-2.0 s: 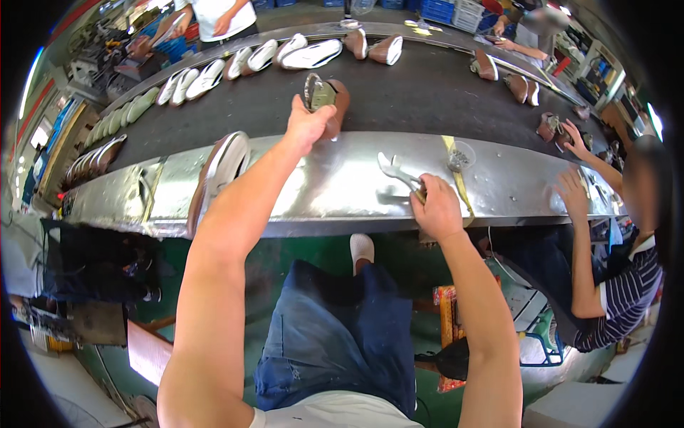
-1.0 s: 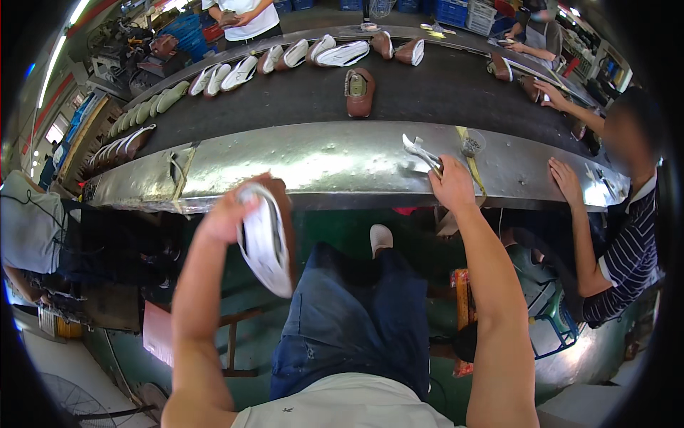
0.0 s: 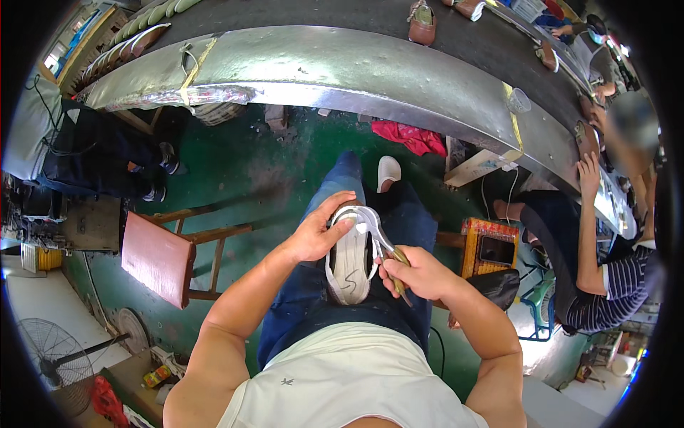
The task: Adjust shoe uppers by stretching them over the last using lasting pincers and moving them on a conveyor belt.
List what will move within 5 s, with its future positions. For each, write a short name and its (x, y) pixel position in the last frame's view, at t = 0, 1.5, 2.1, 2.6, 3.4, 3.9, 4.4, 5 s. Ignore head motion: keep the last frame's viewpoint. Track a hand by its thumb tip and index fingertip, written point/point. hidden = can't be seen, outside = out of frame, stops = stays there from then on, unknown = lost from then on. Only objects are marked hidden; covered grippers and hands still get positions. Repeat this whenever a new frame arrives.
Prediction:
metal lasting pincers: (383, 244) hidden (383, 304) (400, 307) (400, 307) (415, 312) (412, 277) (398, 276)
brown loafer on a last: (351, 255) (395, 265) (391, 258) (402, 257) (409, 219) (388, 262) stops
left hand: (347, 223)/(352, 197) (391, 246)/(379, 229) (380, 228)/(384, 219) (386, 219)/(388, 214) (396, 237)/(383, 189) (379, 239)/(376, 246) (371, 284)/(381, 256) (375, 288)/(383, 248)
right hand: (383, 265)/(376, 269) (401, 257)/(384, 254) (404, 257)/(390, 259) (401, 286)/(410, 245) (425, 272)/(440, 235) (432, 330)/(429, 315) (429, 294)/(428, 272) (409, 298)/(408, 288)

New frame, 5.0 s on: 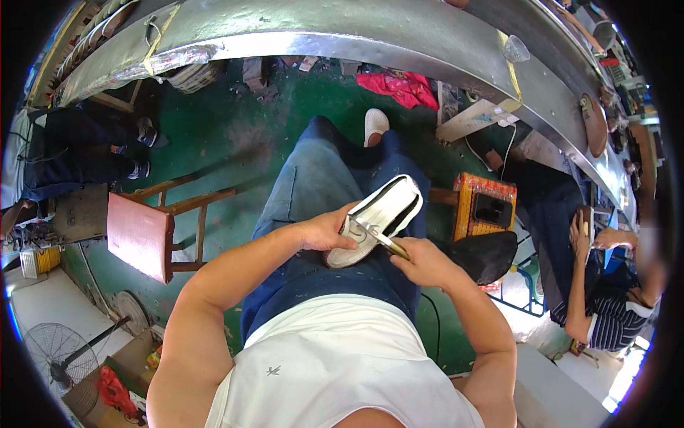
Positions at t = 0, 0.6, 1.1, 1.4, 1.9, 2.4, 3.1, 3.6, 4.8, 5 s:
metal lasting pincers: (379, 238) (385, 239) (408, 232) (431, 221) (410, 221) (385, 238) (435, 242) (405, 237) (399, 198) (412, 215)
brown loafer on a last: (373, 221) (376, 222) (386, 222) (381, 223) (390, 216) (373, 223) (397, 208) (383, 219) (385, 217) (381, 213)
left hand: (356, 250)/(365, 206) (356, 202)/(361, 208) (375, 229)/(389, 207) (375, 232)/(390, 210) (369, 246)/(382, 213) (352, 236)/(351, 211) (416, 192)/(408, 143) (369, 215)/(366, 211) (383, 221)/(374, 189) (373, 217)/(373, 195)
right hand: (393, 262)/(392, 250) (398, 266)/(399, 248) (413, 258)/(419, 244) (424, 248)/(424, 244) (410, 239)/(414, 235) (388, 252)/(394, 251) (424, 260)/(419, 258) (405, 260)/(400, 261) (400, 226)/(402, 225) (415, 245)/(415, 238)

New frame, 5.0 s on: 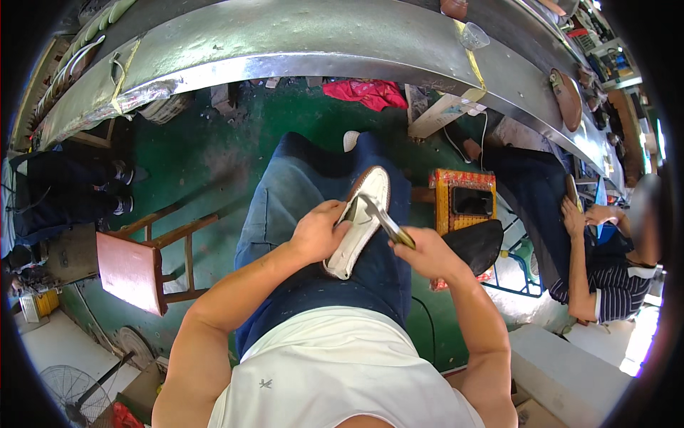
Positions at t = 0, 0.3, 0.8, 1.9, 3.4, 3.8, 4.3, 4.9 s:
metal lasting pincers: (386, 221) (386, 231) (379, 215) (373, 195) (376, 265) (375, 270) (374, 279) (367, 261)
left hand: (349, 227)/(347, 205) (347, 227)/(349, 218) (343, 190)/(354, 194) (363, 205)/(355, 196) (365, 227)/(352, 191) (356, 241)/(337, 199) (351, 258)/(334, 215) (349, 266)/(331, 213)
right hand: (394, 250)/(394, 243) (398, 262)/(398, 250) (388, 236)/(397, 234) (380, 213)/(388, 227) (391, 283)/(394, 276) (389, 289)/(394, 283) (398, 291)/(402, 287) (375, 278)/(386, 273)

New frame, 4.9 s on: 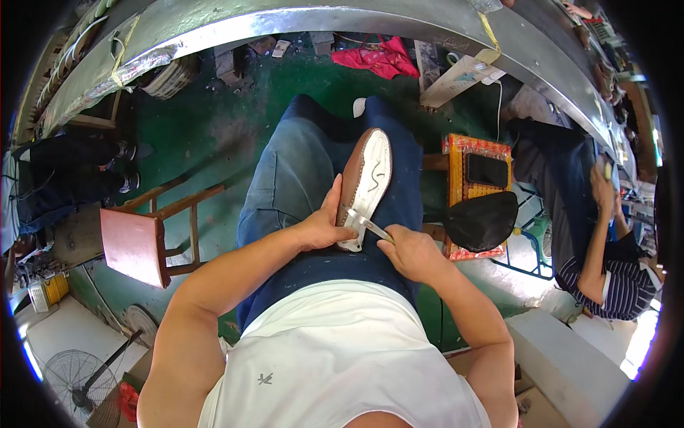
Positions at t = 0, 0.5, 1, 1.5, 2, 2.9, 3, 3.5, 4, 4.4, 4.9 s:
metal lasting pincers: (371, 226) (436, 147) (536, 46) (527, 41) (526, 43) (524, 47) (524, 46) (522, 37) outside outside outside
brown loafer on a last: (363, 189) (353, 185) (298, 4) outside outside stops
brown loafer with white lining: hidden outside outside outside outside outside outside (328, 133) outside outside outside
left hand: (353, 232)/(335, 178) (359, 156)/(357, 159) outside outside outside outside outside (299, 154)/(296, 118) (181, 8)/outside (266, 20)/outside outside
right hand: (380, 244)/(392, 240) (446, 176)/(447, 174) (532, 57)/(542, 62) (529, 54)/(540, 56) (531, 59)/(543, 59) (526, 60)/(538, 59) (525, 57)/(537, 57) (519, 50)/(532, 52) outside outside outside

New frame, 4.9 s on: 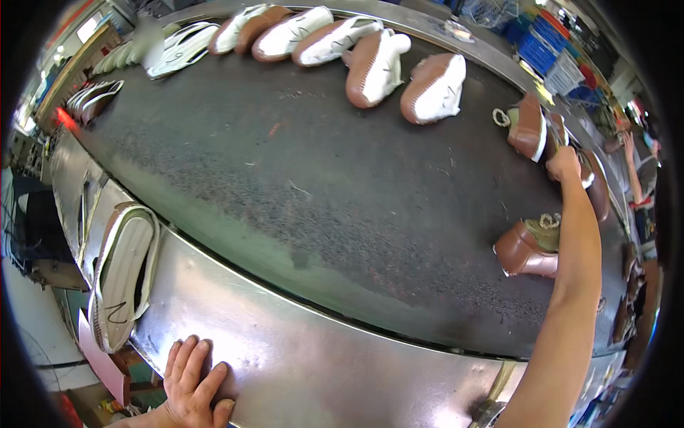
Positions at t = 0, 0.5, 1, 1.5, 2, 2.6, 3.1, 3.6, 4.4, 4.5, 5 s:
metal lasting pincers: (557, 137) (608, 239) outside (395, 337) (363, 354) (370, 322) outside outside outside outside outside
brown loafer with white lining: (527, 127) (588, 198) outside (167, 273) (152, 283) (136, 294) stops
brown loafer with white lining: (292, 34) (292, 34) (292, 34) (292, 34) (292, 34) (175, 84) outside outside outside outside outside
left hand: (226, 398)/(217, 361) (241, 397)/(229, 364) outside (159, 369)/(152, 331) (299, 35)/(262, 28) (144, 124)/(164, 128) outside outside outside outside outside
right hand: (550, 164)/(561, 161) (613, 219)/(605, 219) outside (399, 357)/(430, 345) (389, 369)/(415, 353) (381, 344)/(410, 331) outside outside outside outside outside

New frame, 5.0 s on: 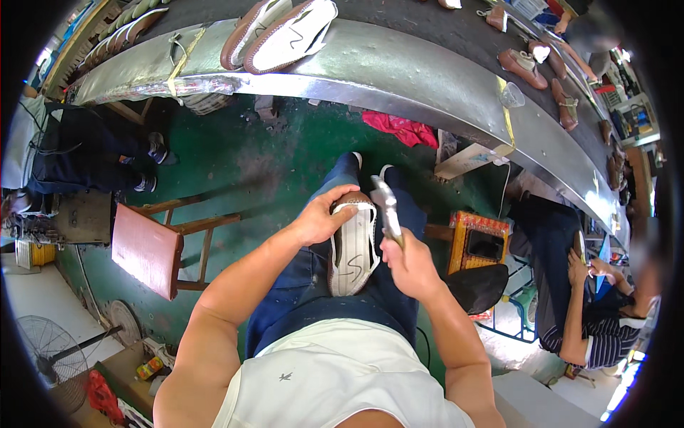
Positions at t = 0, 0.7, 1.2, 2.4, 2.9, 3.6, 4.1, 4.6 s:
metal lasting pincers: (389, 212) (399, 238) (388, 275) (408, 245) (402, 236) (428, 275) (397, 274) (387, 273)
brown loafer with white lining: (353, 244) (364, 248) (375, 253) (377, 244) (376, 247) (382, 231) (377, 256) (372, 253)
left hand: (353, 212)/(357, 191) (347, 266)/(349, 218) (358, 281)/(351, 237) (370, 253)/(377, 228) (365, 263)/(366, 235) (384, 245)/(390, 183) (356, 250)/(358, 239) (370, 247)/(364, 229)
right hand: (381, 246)/(387, 246) (386, 269)/(390, 260) (404, 293)/(406, 270) (415, 265)/(419, 264) (404, 254)/(410, 258) (422, 296)/(419, 289) (407, 297)/(408, 269) (386, 293)/(389, 283)

